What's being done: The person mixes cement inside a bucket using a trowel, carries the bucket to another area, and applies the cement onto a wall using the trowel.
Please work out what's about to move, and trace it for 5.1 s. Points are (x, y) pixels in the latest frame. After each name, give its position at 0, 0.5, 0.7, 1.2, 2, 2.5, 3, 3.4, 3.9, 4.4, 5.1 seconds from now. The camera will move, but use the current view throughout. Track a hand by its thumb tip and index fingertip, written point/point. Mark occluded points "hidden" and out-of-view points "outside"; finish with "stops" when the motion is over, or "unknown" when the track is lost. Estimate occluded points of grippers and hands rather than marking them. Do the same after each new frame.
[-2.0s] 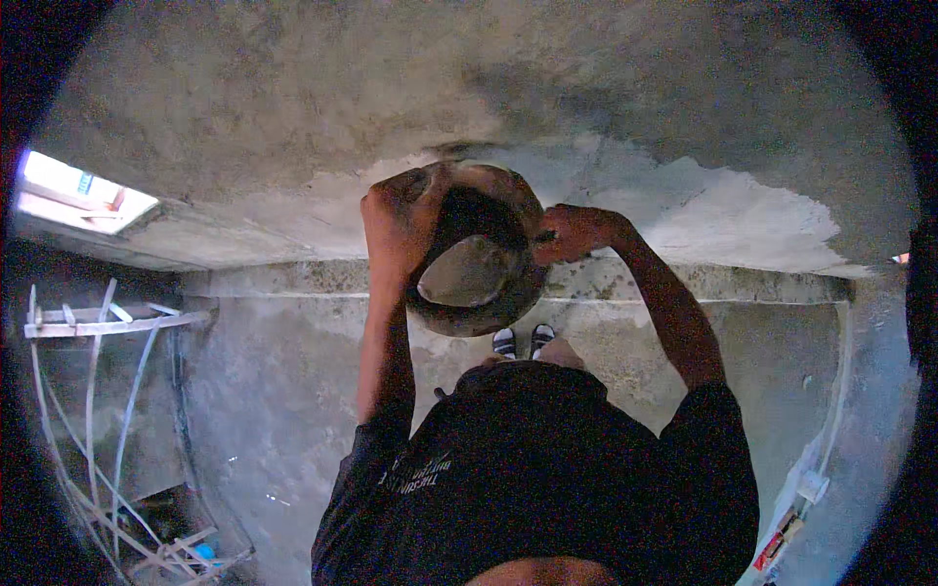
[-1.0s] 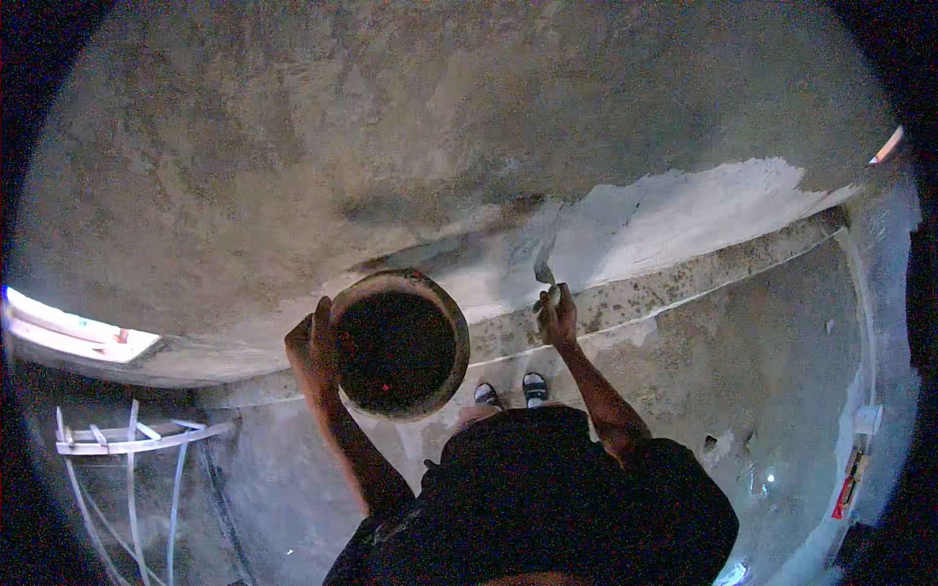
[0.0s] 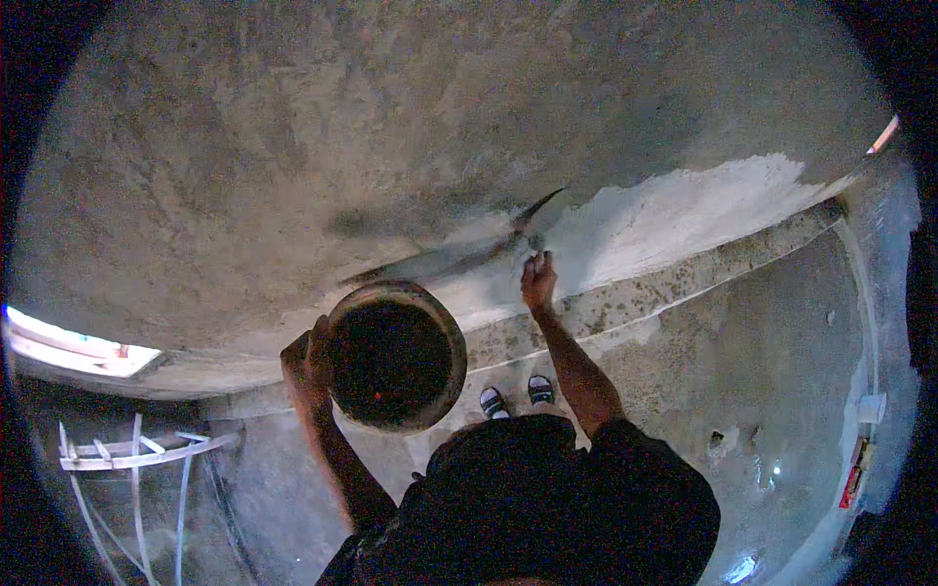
round cement bucket: (394, 356) (403, 359) (405, 361) (402, 359) (406, 358) (415, 355) (426, 358) (431, 364) (418, 369) (362, 389) (323, 409)
pointed metal trowel: (538, 234) (548, 237) (514, 241) (530, 238) (519, 254) (493, 264) (503, 247) (527, 247) (483, 335) (394, 351) (396, 395)
left hand: (320, 321)/(325, 353) (324, 324)/(335, 349) (326, 322)/(334, 353) (329, 323)/(335, 359) (334, 321)/(338, 351) (342, 315)/(347, 348) (351, 317)/(359, 345) (355, 331)/(358, 349) (357, 339)/(358, 336) (323, 355)/(326, 345) (295, 349)/(291, 355)
right hand: (521, 263)/(531, 257) (539, 260)/(540, 262) (513, 271)/(518, 266) (530, 265)/(537, 258) (522, 279)/(533, 269) (506, 293)/(511, 285) (508, 274)/(513, 268) (546, 289)/(557, 278) (542, 329)/(531, 306) (399, 346)/(402, 339) (385, 387)/(391, 376)

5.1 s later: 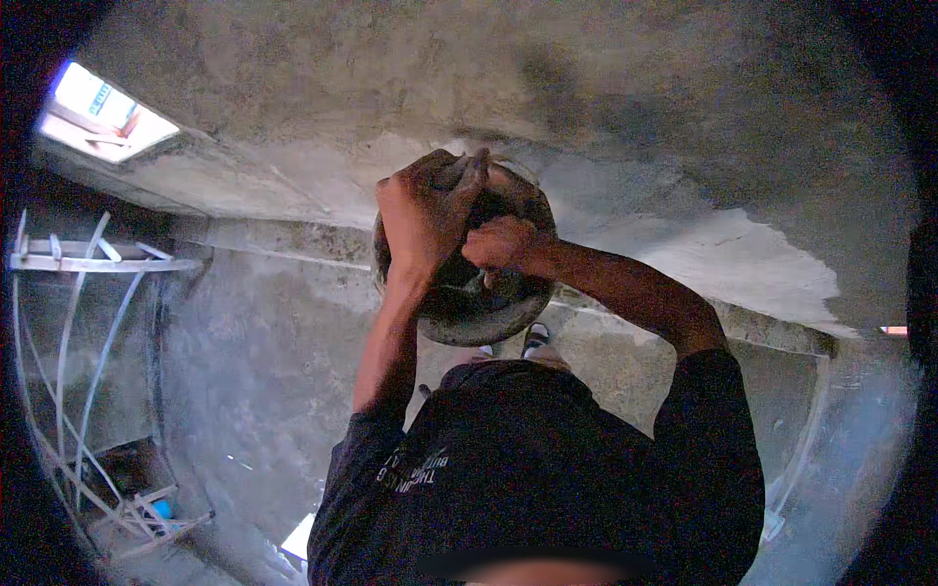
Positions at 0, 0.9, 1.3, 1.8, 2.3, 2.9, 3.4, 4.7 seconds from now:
round cement bucket: (465, 256) (478, 236) (505, 235) (503, 246) (480, 260) (462, 266) (485, 263) (508, 266)
pointed metal trowel: (484, 278) (541, 249) (615, 246) (640, 227) (637, 203) (618, 213) (612, 197) (610, 200)
left hand: (477, 167)/(453, 173) (459, 159)/(449, 168) (460, 150)/(444, 183) (440, 174)/(433, 188) (406, 191)/(403, 230) (391, 202)/(389, 236) (420, 196)/(415, 224) (446, 191)/(440, 223)
right hand: (476, 265)/(489, 256) (584, 278)/(579, 275) (621, 291)/(610, 282) (619, 257)/(623, 253) (616, 225)/(627, 226) (596, 230)/(614, 232) (589, 222)/(605, 218) (591, 230)/(606, 224)

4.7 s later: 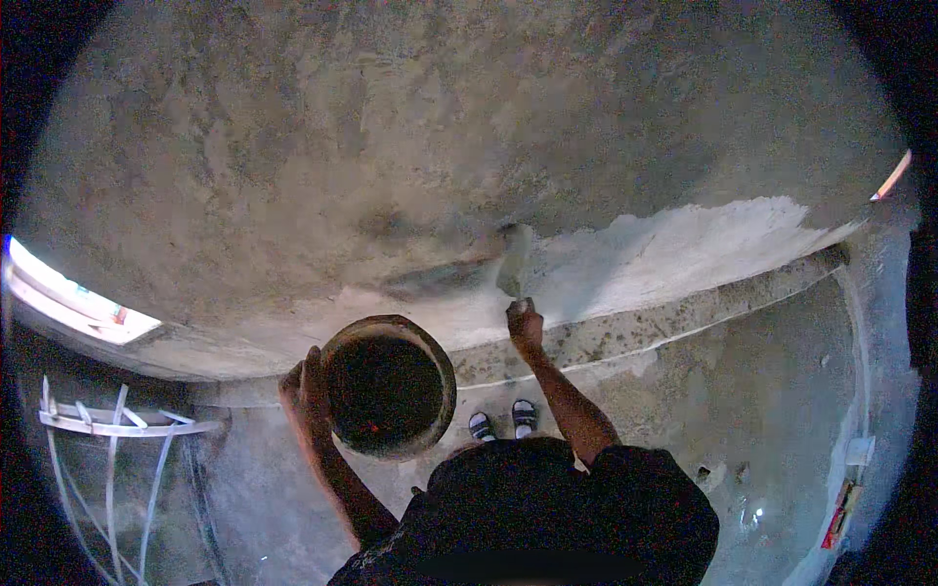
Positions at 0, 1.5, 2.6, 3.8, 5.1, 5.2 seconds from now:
round cement bucket: (387, 387) (384, 376) (393, 369) (390, 368) (347, 386) (356, 387)
pointed metal trowel: (516, 271) (546, 279) (486, 276) (540, 267) (415, 343) (412, 352)
left hand: (313, 350)/(325, 372) (317, 350)/(316, 349) (324, 335)/(332, 348) (344, 336)/(341, 332) (341, 338)/(346, 332) (351, 337)/(354, 331)
right hand: (508, 307)/(523, 294) (542, 311)/(555, 303) (493, 306)/(497, 302) (547, 303)/(554, 303) (437, 339)/(433, 325) (415, 339)/(411, 329)

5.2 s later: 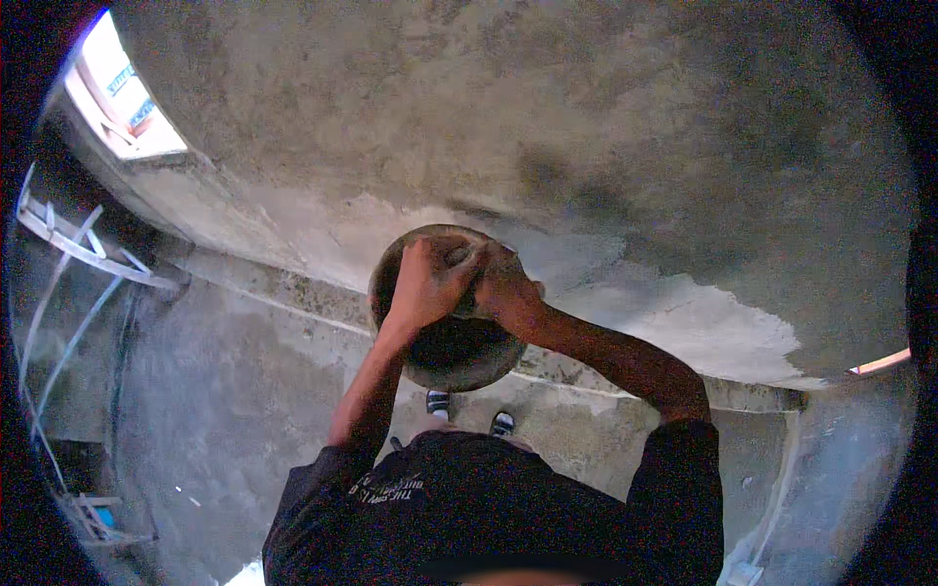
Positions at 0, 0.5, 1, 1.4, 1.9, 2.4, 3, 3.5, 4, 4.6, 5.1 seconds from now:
round cement bucket: (450, 308) (551, 343) (629, 371) (632, 372) (615, 372) (608, 353) (617, 357) (609, 353) (606, 342) stops
pointed metal trowel: (467, 299) (521, 321) (568, 368) (581, 373) (621, 366) (681, 337) (631, 303) (625, 294) (624, 284) (639, 296) (629, 286)
left hand: (480, 256)/(473, 252) (570, 265)/(544, 278) (648, 320)/(635, 308) (652, 316)/(635, 308) (635, 295)/(610, 320) (605, 283)/(583, 307) (599, 291)/(581, 320) (584, 297)/(566, 327) (580, 285)/(564, 314) (585, 282)/(565, 306) (580, 280)/(570, 305)
right hand: (478, 288)/(476, 277) (528, 318)/(533, 314) (578, 366)/(580, 350) (609, 375)/(604, 358) (646, 409)/(638, 392) (662, 370)/(655, 366) (625, 330)/(626, 331) (623, 317)/(625, 314) (622, 314)/(626, 311) (638, 323)/(646, 318) (628, 314)/(636, 308)

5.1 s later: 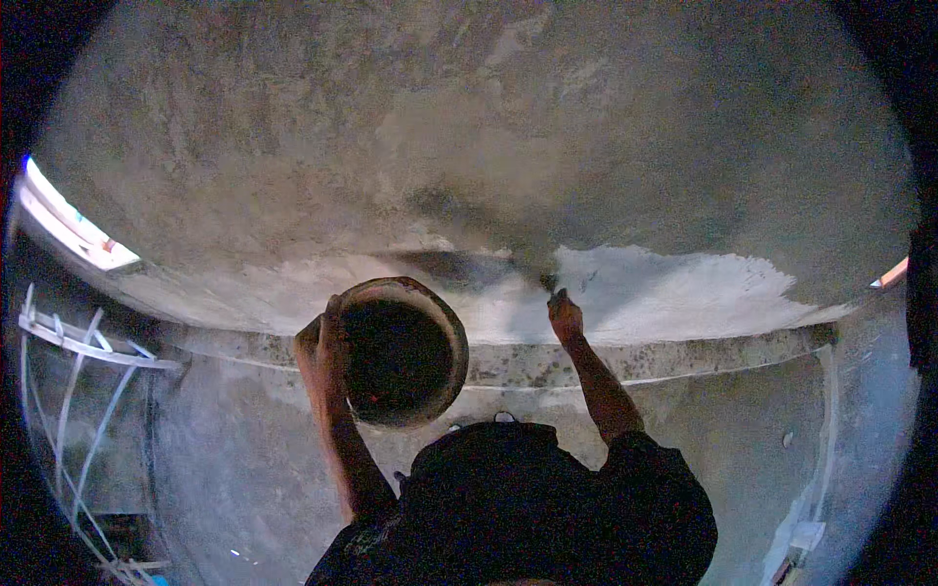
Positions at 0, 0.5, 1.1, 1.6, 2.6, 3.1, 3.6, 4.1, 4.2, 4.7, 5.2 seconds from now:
round cement bucket: (400, 353) (392, 359) (353, 370) (339, 380) (341, 363) (380, 352) (407, 351) (401, 350) (400, 349) (406, 346) (422, 346)
pointed metal trowel: (542, 272) (512, 295) (401, 350) (400, 364) (392, 355) (536, 302) (552, 296) (551, 281) (553, 288) (549, 288) (538, 278)
left hand: (330, 301)/(346, 325) (335, 306)/(346, 314) (328, 319)/(337, 315) (310, 322)/(316, 323) (276, 301)/(302, 331) (301, 285)/(328, 321) (316, 292)/(342, 327) (331, 316)/(308, 303) (334, 321)/(304, 296) (337, 311)/(321, 298) (346, 296)/(350, 318)
right hand: (549, 303)/(559, 294) (535, 332)/(539, 320) (412, 330)/(410, 322) (402, 358)/(408, 355) (428, 360)/(447, 363) (541, 341)/(531, 335) (545, 329)/(552, 325) (547, 311)/(566, 301) (551, 318)/(569, 308) (556, 313)/(569, 304) (555, 304)/(563, 294)

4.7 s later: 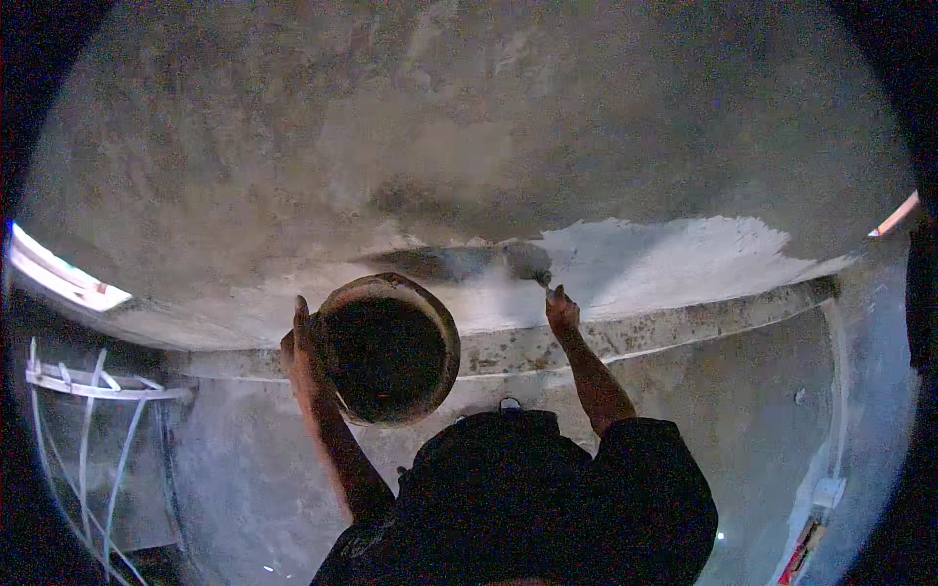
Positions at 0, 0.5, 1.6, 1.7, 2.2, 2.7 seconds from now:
round cement bucket: (388, 349) (401, 348) (395, 355) (395, 357) (380, 362) (358, 375)
pointed metal trowel: (535, 270) (522, 261) (558, 255) (548, 274) (478, 297) (390, 358)
left hand: (316, 323)/(300, 312) (318, 309)/(327, 330) (309, 308)/(334, 343) (310, 309)/(333, 341) (322, 319)/(336, 321) (309, 333)/(322, 331)
right hand: (545, 295)/(558, 283) (542, 286)/(550, 275) (574, 283)/(581, 269) (573, 300)/(579, 286) (518, 333)/(523, 321) (403, 342)/(402, 332)

